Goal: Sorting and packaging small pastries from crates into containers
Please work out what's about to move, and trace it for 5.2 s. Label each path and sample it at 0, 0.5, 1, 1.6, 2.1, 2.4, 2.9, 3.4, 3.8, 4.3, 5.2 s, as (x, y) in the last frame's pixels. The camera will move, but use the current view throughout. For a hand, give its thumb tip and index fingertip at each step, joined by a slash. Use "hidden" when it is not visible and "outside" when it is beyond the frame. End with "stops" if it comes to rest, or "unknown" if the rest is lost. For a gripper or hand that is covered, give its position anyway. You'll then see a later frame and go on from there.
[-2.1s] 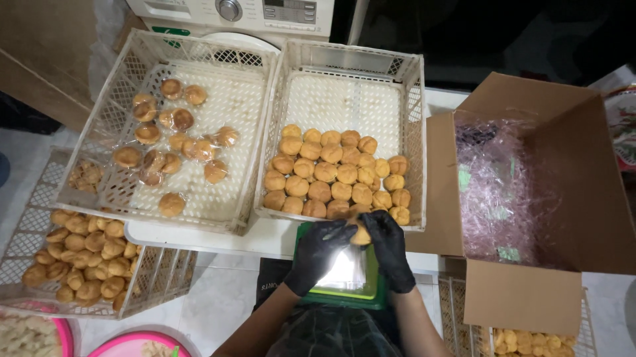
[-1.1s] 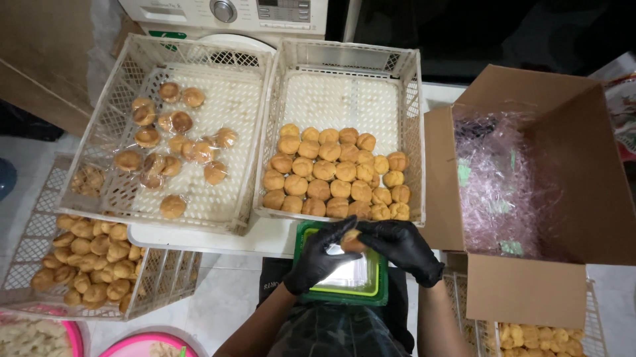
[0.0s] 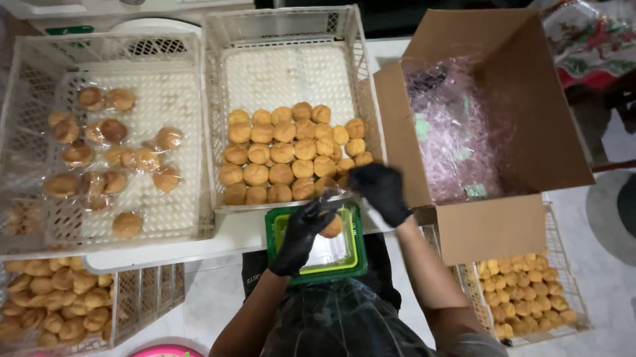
round golden pastry: (331, 226) (319, 219) (319, 210) (221, 184) (137, 189) stops
round golden pastry: (321, 114) (321, 114) (321, 114) (321, 114) (315, 110) (319, 115) (349, 169) (328, 200) (318, 198) (319, 208) (320, 235)
left hand: (338, 213)/(331, 194) (321, 203)/(315, 187) (308, 200)/(311, 187) (225, 207)/(233, 174) (317, 239)/(312, 223) (309, 225)/(318, 215) (303, 213)/(302, 206) (315, 210)/(316, 200) (317, 213)/(309, 200) (325, 222)/(312, 197) (343, 236)/(334, 217)
right hand: (367, 175)/(363, 175) (485, 75)/(480, 76) (330, 206)/(332, 185) (324, 141)/(317, 141) (308, 116)/(317, 99) (314, 129)/(315, 102) (353, 169)/(357, 150) (336, 187)/(340, 183) (320, 210)/(323, 182) (328, 220)/(327, 201) (337, 234)/(337, 232)

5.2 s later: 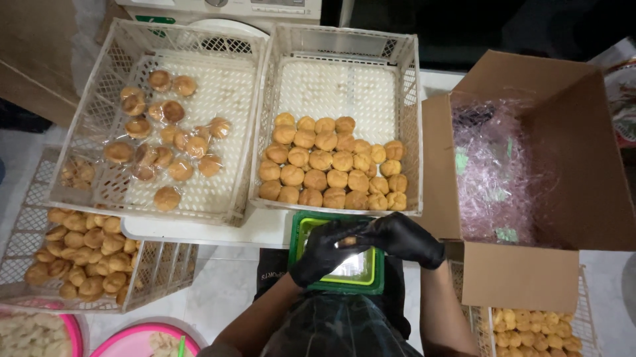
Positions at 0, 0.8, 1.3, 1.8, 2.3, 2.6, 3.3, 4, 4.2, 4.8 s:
round golden pastry: (347, 241) (363, 241) (346, 232) (317, 229) (290, 223) (301, 217) (354, 234) (355, 224) (352, 225) (338, 238)
crumpled white paper: hidden hidden hidden hidden outside outside (485, 120) stops
left hand: (367, 248)/(362, 227) (369, 226)/(365, 206) (350, 217)/(349, 195) (319, 213)/(322, 199) (289, 204)/(287, 189) (300, 201)/(301, 188) (366, 222)/(362, 200) (347, 212)/(351, 194) (344, 209)/(353, 199) (325, 231)/(324, 209)
right hand: (363, 244)/(362, 242) (367, 217)/(376, 207) (504, 142)/(507, 142) (359, 26)/(349, 25) outside (341, 23)/(342, 5) (509, 130)/(523, 147) (370, 222)/(376, 208) (366, 223)/(375, 212) (355, 203)/(346, 198)

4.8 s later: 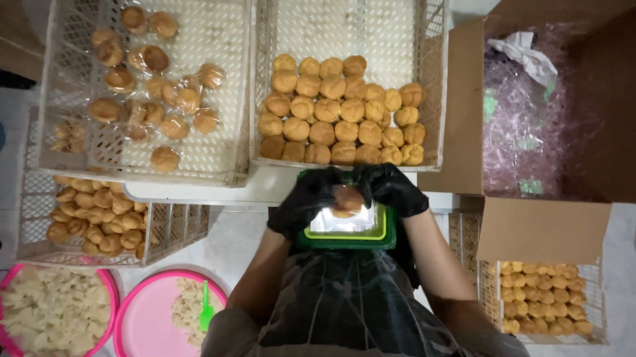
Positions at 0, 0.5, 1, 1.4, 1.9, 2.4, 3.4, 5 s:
round golden pastry: (347, 200) (187, 118) stops
round golden pastry: (355, 87) (347, 90) (358, 205) (356, 206) (374, 169) (368, 170) (360, 204) (367, 194)
left hand: (333, 193)/(331, 169) (348, 205)/(340, 199) (345, 193)/(344, 189) (331, 184)/(331, 178) (346, 179)/(359, 167) (366, 185)/(355, 168) (369, 195)/(366, 174) (353, 178)/(360, 163)
right hand: (364, 161)/(354, 156) (342, 99)/(349, 77) (363, 206)/(348, 179) (349, 215)/(348, 206) (379, 162)/(395, 157) (372, 183)/(381, 159) (373, 189)/(372, 179) (384, 192)/(388, 178)

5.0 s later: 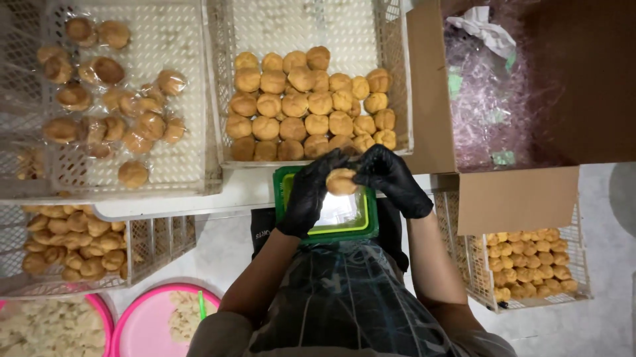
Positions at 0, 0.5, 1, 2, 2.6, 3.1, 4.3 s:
round golden pastry: (341, 181) (338, 197) (110, 143) stops
round golden pastry: (318, 58) (318, 58) (318, 58) (360, 162) (366, 150) (339, 162) (344, 187)
left hand: (329, 167)/(334, 152) (326, 188)/(325, 171) (280, 161)/(263, 160) (321, 199)/(331, 182) (311, 173)/(313, 169) (345, 174)/(331, 160) (355, 198)/(345, 174)
right hand: (361, 178)/(364, 164) (353, 172)/(345, 163) (319, 57)/(325, 40) (362, 167)/(358, 141) (367, 152)/(379, 131) (352, 171)/(354, 145) (356, 188)/(354, 181)

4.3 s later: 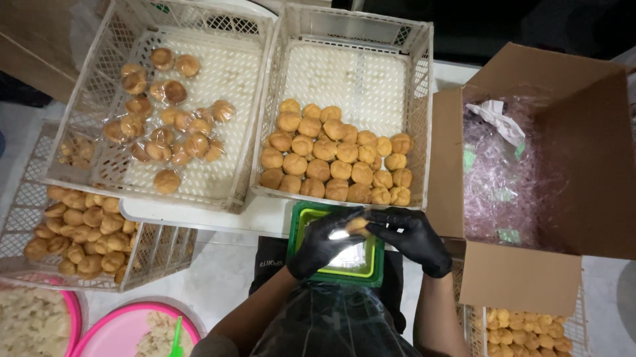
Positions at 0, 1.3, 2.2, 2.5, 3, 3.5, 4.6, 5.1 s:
round golden pastry: (357, 227) (352, 234) (361, 222) (359, 221) (343, 237) (199, 136) stops
round golden pastry: (367, 154) (367, 154) (367, 154) (367, 154) (367, 154) (362, 155) (358, 228) (363, 225)
left hand: (364, 241)/(359, 216) (360, 229)/(357, 203) (359, 213)/(361, 196) (353, 208)/(359, 191) (318, 220)/(322, 214) (307, 217)/(311, 210) (326, 213)/(328, 206) (352, 225)/(356, 215)
right hand: (367, 231)/(366, 224) (364, 218)/(365, 209) (536, 198)/(544, 201) (397, 228)/(398, 209) (354, 214)/(351, 205) (361, 157)/(370, 140) (344, 236)/(347, 217) (364, 216)/(373, 211)

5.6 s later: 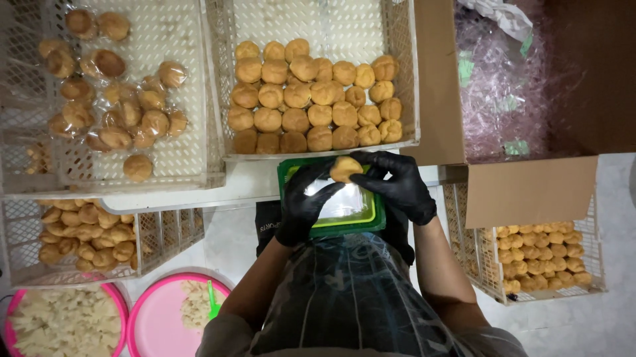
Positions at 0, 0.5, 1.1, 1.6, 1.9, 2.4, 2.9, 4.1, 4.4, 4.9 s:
round golden pastry: (346, 170) (350, 177) (349, 185) (345, 197) (345, 194) (351, 193) (349, 181) (146, 150) stops
round golden pastry: (385, 67) (385, 67) (385, 67) (385, 67) (385, 67) (385, 67) (385, 67) (370, 67) (365, 67) (366, 189)
left hand: (344, 184)/(333, 166) (342, 191)/(334, 170) (353, 198)/(343, 175) (367, 204)/(357, 177) (334, 162)/(344, 156) (356, 177)/(355, 151) (334, 159)/(345, 145) (329, 194)/(328, 180) (334, 189)/(326, 170) (330, 190)/(332, 177)
right hand: (352, 183)/(357, 158) (353, 188)/(354, 167) (362, 190)/(360, 181) (366, 197)/(366, 187) (356, 167)/(363, 159) (474, 139)/(478, 129) (427, 154)/(422, 141) (336, 83)/(336, 61) (339, 91)/(339, 56) (362, 206)/(357, 179)

